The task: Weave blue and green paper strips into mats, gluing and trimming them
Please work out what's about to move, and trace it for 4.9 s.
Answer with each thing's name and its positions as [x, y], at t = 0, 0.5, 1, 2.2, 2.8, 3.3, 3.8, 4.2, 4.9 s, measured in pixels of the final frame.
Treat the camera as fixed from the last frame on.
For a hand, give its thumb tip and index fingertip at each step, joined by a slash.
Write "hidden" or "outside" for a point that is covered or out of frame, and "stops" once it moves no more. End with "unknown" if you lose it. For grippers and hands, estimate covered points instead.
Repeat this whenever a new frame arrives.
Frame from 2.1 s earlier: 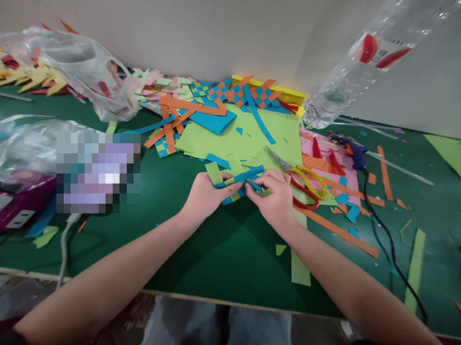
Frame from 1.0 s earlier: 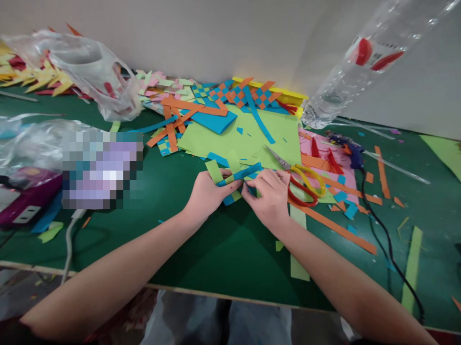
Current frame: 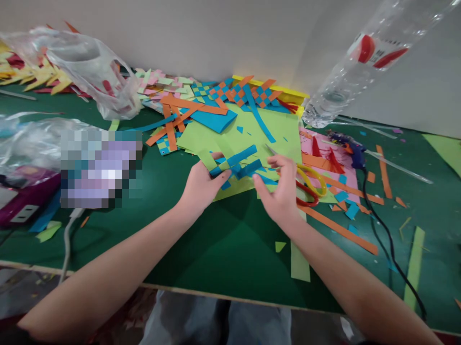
blue and green woven paper mat: [231, 168] [236, 176] [241, 175] [241, 174] [242, 173] [242, 173] [233, 170] [227, 167] [222, 167]
red and yellow handled scissors: [295, 172] [295, 172] [295, 172] [295, 172] [295, 172] [295, 172] [295, 172] [290, 168] [299, 162]
left hand: [232, 171]/[231, 158] [236, 179]/[235, 165] [242, 179]/[236, 162] [235, 162]/[236, 171] [236, 167]/[235, 178] [242, 170]/[241, 170] [235, 165]/[233, 170] [229, 159]/[228, 162] [228, 161]/[217, 159]
right hand: [255, 175]/[263, 160] [246, 182]/[250, 176] [247, 182]/[248, 180] [257, 176]/[254, 172] [258, 176]/[256, 175] [253, 176]/[252, 176] [268, 166]/[263, 160] [303, 174]/[304, 166] [307, 177]/[310, 168]

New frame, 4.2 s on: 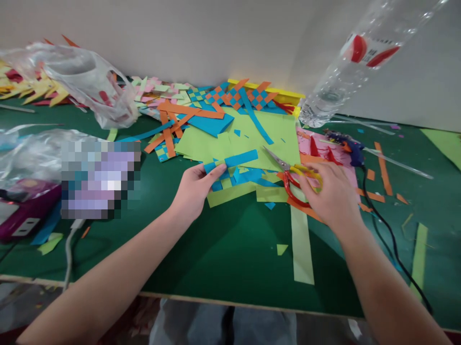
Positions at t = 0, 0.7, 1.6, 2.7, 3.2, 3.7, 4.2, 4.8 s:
blue and green woven paper mat: [225, 172] [221, 171] [223, 166] [233, 174] [230, 174] [235, 179] stops
red and yellow handled scissors: [289, 170] [297, 163] [276, 179] [272, 183] [279, 181] [268, 187] stops
left hand: [227, 164]/[226, 166] [226, 165]/[216, 164] [222, 163]/[216, 161] [237, 175]/[227, 168] [234, 172]/[222, 167] [238, 178]/[228, 171] stops
right hand: [302, 176]/[303, 167] [306, 178]/[309, 169] [272, 203]/[288, 175] [278, 198]/[284, 180] [280, 199]/[289, 181] [269, 206]/[281, 182] [270, 204]/[278, 182] [272, 204]/[278, 183]

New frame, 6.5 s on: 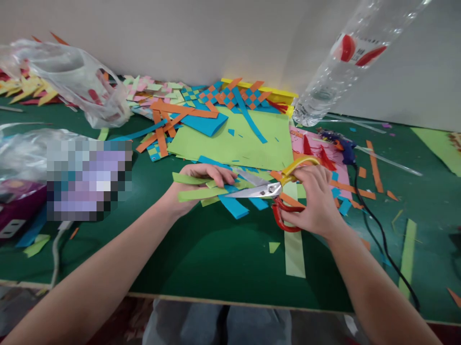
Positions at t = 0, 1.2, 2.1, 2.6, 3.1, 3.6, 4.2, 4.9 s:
blue and green woven paper mat: [218, 192] [216, 199] [219, 201] [216, 200] stops
red and yellow handled scissors: [277, 190] [281, 192] [275, 199] [275, 198] [276, 197] [278, 196] [288, 189] [280, 193]
left hand: [221, 190]/[221, 186] [209, 193]/[217, 197] [219, 201]/[220, 202] [217, 197]/[214, 198] [216, 196]/[215, 197] [217, 194]/[214, 192] [212, 195]/[215, 194] [210, 195]/[214, 196]
right hand: [278, 201]/[287, 179] [285, 197]/[292, 176] [277, 204]/[283, 184] [279, 202]/[283, 184] [281, 200]/[288, 184] [283, 197]/[290, 185] [291, 195]/[299, 175] [286, 197]/[290, 177]

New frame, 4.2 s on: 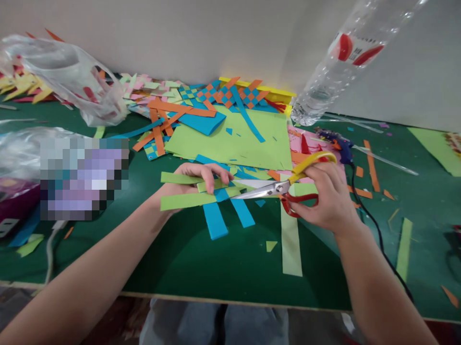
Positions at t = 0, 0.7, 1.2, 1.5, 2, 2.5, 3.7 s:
red and yellow handled scissors: [285, 188] [276, 191] [276, 192] stops
left hand: [208, 193]/[211, 192] [206, 194]/[210, 194] [209, 195]/[211, 194] [211, 195]/[212, 196] [212, 195]/[209, 196] [214, 195]/[209, 194] [217, 196]/[213, 196]
right hand: [288, 194]/[296, 174] [283, 196]/[286, 175] [282, 196]/[287, 177] [281, 197]/[285, 180] [282, 196]/[286, 180] [282, 197]/[286, 181] [278, 200]/[284, 183]

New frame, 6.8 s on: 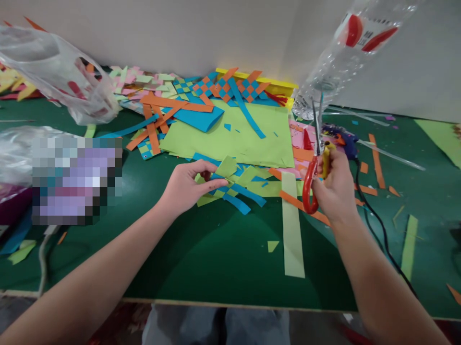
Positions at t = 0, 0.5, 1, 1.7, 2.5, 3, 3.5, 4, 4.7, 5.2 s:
blue and green woven paper mat: [226, 182] [228, 169] [226, 163] [223, 156] [225, 156] [229, 164] [230, 165] [230, 163] [215, 151] [209, 144]
red and yellow handled scissors: [318, 153] [319, 153] [318, 153] [276, 176] [275, 176] [270, 180] [270, 181] [272, 178] [299, 159] [294, 163]
left hand: [227, 183]/[217, 179] [218, 170]/[215, 173] unknown
right hand: [301, 174]/[318, 152] [302, 171]/[316, 152] [301, 173]/[316, 150] [279, 193]/[284, 171] [280, 193]/[284, 171] [278, 194]/[278, 173] [279, 193]/[277, 175] [281, 191]/[281, 175] [289, 181]/[306, 165] [293, 179]/[315, 158]

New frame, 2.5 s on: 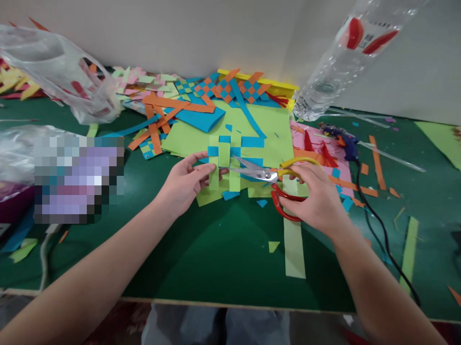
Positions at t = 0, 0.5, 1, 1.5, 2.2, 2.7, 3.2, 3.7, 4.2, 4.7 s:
blue and green woven paper mat: [226, 156] [230, 164] [231, 165] [231, 163] [217, 151] [211, 144] [204, 149] [203, 153] stops
red and yellow handled scissors: [276, 176] [270, 181] [271, 181] [273, 179] [300, 160] [294, 164] [288, 167] [271, 181] [296, 160] [286, 164]
left hand: [216, 165]/[210, 155] [219, 167]/[215, 157] [221, 169]/[222, 161] [220, 168]/[220, 162] [206, 158]/[200, 152] [205, 156]/[202, 148] [196, 152]/[189, 142] [237, 186]/[235, 175] [161, 133]/[142, 108] [196, 157]/[194, 138]
right hand: [281, 193]/[284, 171] [279, 195]/[279, 174] [279, 194]/[277, 176] [282, 191]/[282, 176] [289, 182]/[307, 166] [294, 180]/[316, 159] [287, 185]/[300, 168] [275, 200]/[278, 177] [290, 183]/[301, 166] [284, 185]/[295, 166]

